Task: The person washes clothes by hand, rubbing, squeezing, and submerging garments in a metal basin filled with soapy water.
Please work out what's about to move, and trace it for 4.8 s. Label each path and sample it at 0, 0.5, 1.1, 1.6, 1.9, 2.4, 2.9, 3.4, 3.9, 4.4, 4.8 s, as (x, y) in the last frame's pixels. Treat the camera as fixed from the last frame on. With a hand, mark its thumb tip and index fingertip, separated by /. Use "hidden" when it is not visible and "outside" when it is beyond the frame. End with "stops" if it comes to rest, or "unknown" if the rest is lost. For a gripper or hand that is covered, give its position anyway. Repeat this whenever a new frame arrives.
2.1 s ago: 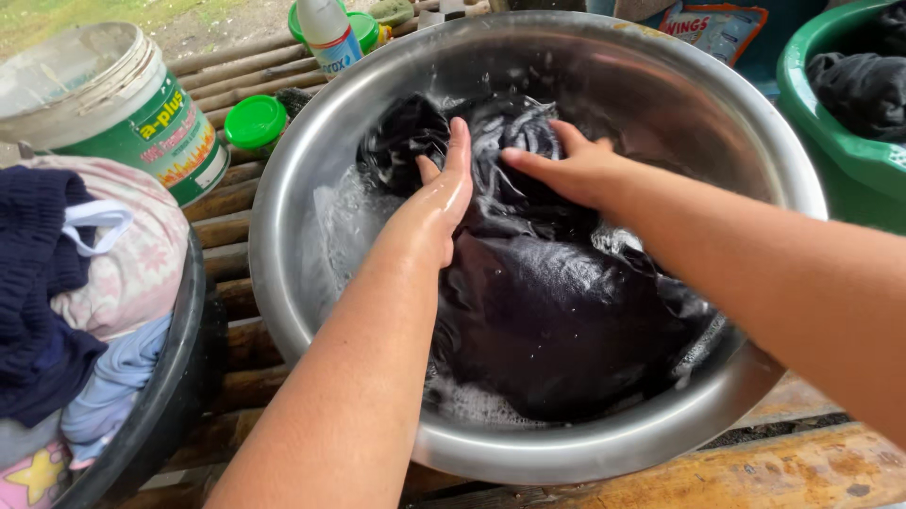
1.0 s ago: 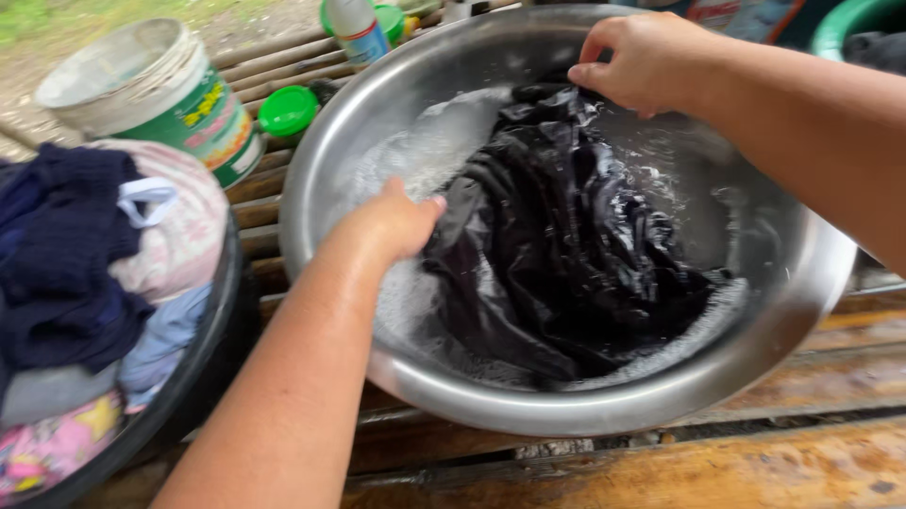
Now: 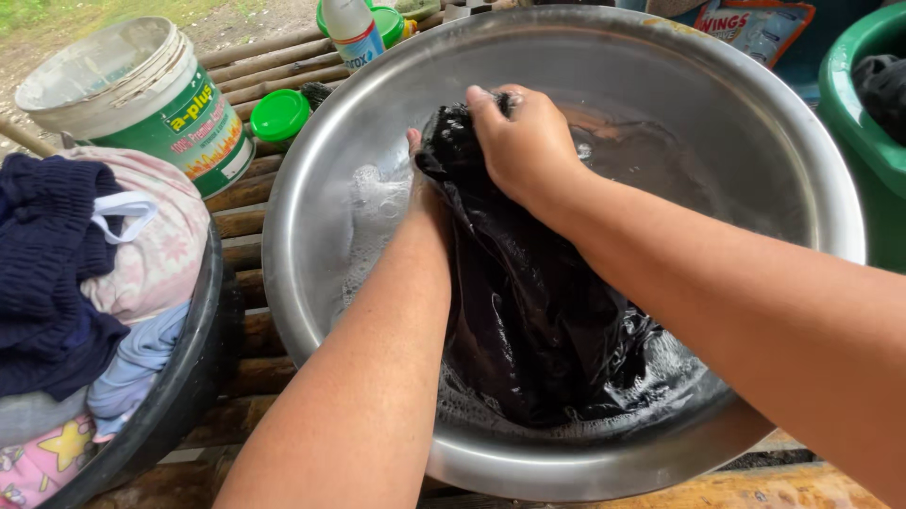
wet black garment: (531, 276) (518, 227) (502, 263) (501, 197) (516, 222) (495, 182) (518, 164) (528, 193) (501, 210) (538, 256) (513, 285)
left hand: (437, 113)/(467, 133) (409, 120)/(333, 126) (444, 159)/(471, 171) (430, 153)/(362, 169) (450, 147)/(436, 188) (424, 130)/(379, 136) (516, 310)/(502, 242) (469, 256)/(460, 198) (442, 124)/(477, 133) (440, 137)/(427, 174) (417, 133)/(490, 166)
right hand: (478, 103)/(488, 115) (586, 82)/(653, 31) (450, 141)/(479, 150) (594, 121)/(642, 122) (482, 187)/(525, 179) (560, 108)/(605, 91) (591, 264)/(571, 206) (576, 148)/(559, 114) (479, 129)/(485, 155) (587, 100)/(620, 99) (458, 138)/(493, 122)

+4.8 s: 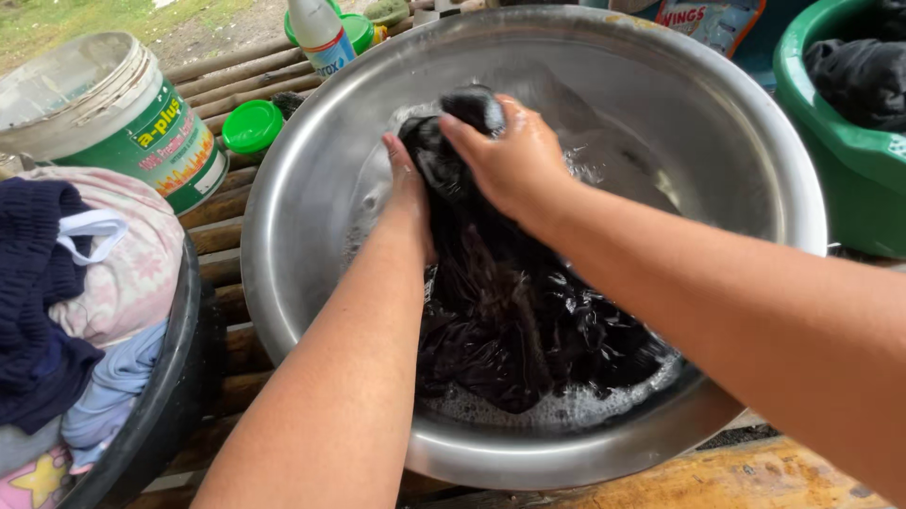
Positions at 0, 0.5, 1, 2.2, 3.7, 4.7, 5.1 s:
wet black garment: (503, 276) (521, 218) (527, 262) (482, 226) (499, 177) (504, 241) (505, 200)
left hand: (399, 127)/(474, 159) (402, 109)/(376, 117) (433, 126)/(448, 175) (421, 163)/(488, 178) (487, 168)/(519, 176) (427, 140)/(465, 167) (416, 143)/(386, 150)
right hand: (441, 130)/(476, 113) (543, 51)/(580, 19) (484, 155)/(528, 121) (467, 159)/(488, 147) (489, 139)/(520, 126) (448, 132)/(469, 133) (527, 89)/(567, 79)

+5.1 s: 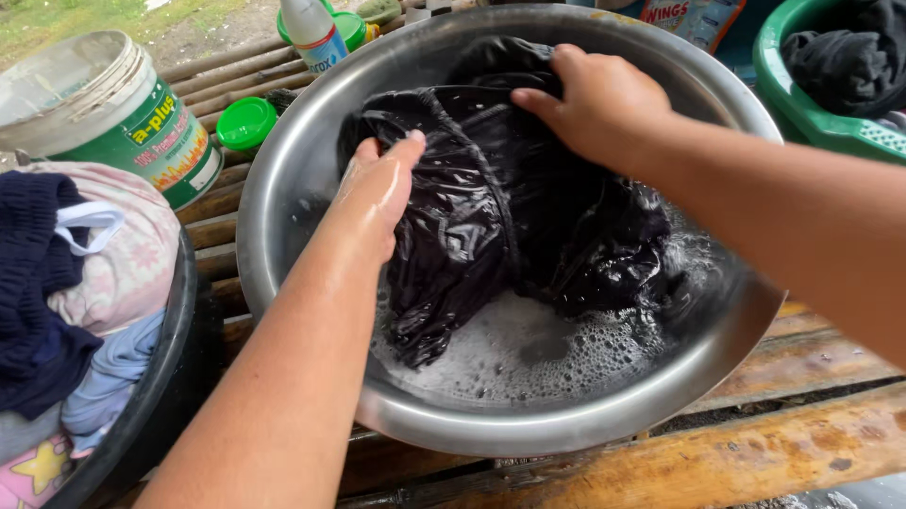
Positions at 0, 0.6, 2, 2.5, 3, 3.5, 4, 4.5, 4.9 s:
wet black garment: (503, 198) (523, 261) (553, 256) (529, 274) (515, 206) (521, 229) (512, 217) (490, 166) (490, 207)
left hand: (416, 144)/(386, 151) (426, 116)/(425, 148) (493, 186)/(426, 154) (418, 108)/(478, 142) (372, 66)/(358, 103) (454, 143)/(450, 167) (432, 128)/(427, 131) (521, 301)/(454, 188) (472, 281)/(467, 205)
right hand: (522, 90)/(560, 81) (461, 149)/(494, 129) (498, 177)/(530, 142) (479, 121)/(502, 114) (510, 31)/(519, 18) (503, 162)/(536, 147) (480, 75)/(506, 92) (553, 291)/(546, 207) (531, 231)/(519, 203)

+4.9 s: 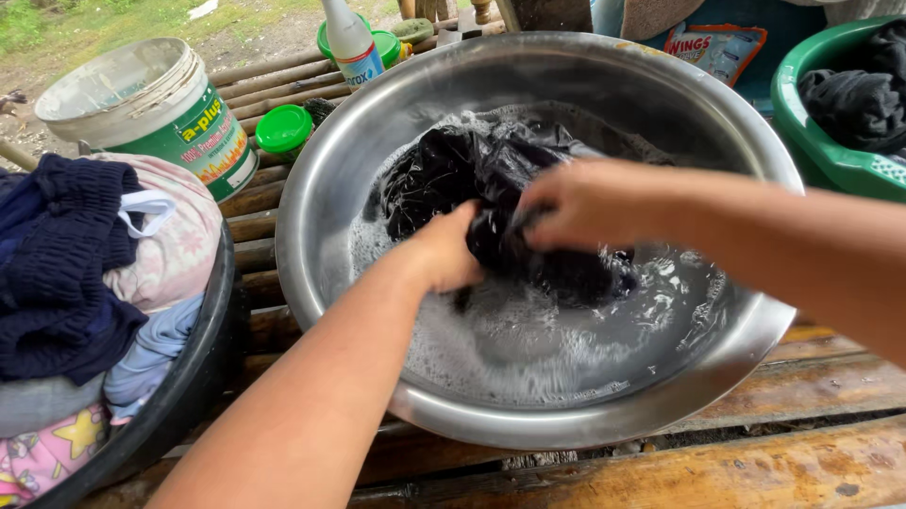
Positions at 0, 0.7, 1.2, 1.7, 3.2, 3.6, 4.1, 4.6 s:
wet black garment: (503, 212) (516, 199) (514, 179) (514, 178) (522, 215) (480, 251) (497, 164) (489, 167)
left hand: (481, 283)/(480, 210) (475, 147)/(481, 165) (491, 169)/(435, 115) (474, 210)/(442, 165) (467, 138)/(410, 147) (479, 140)/(452, 168) (427, 113)/(376, 89) (446, 274)/(454, 220)
right hand: (541, 237)/(530, 210) (513, 85)/(535, 107) (520, 180)/(530, 111) (534, 219)/(529, 155) (547, 159)/(590, 122) (444, 150)/(464, 151) (559, 95)/(581, 50) (559, 256)/(536, 205)

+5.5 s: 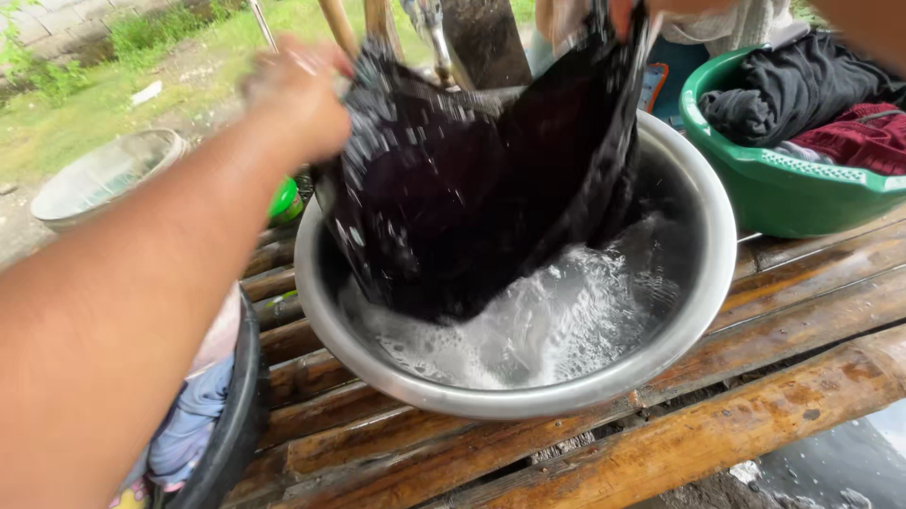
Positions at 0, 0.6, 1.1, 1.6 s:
wet black garment: (474, 184) (492, 201) (526, 232) (575, 181)
left hand: (328, 115)/(346, 86) (425, 310)/(437, 276) (351, 255)/(331, 256) (466, 278)/(449, 264)
right hand: (582, 110)/(560, 79) (581, 264)/(540, 236) (641, 176)/(653, 169) (613, 16)/(659, 16)

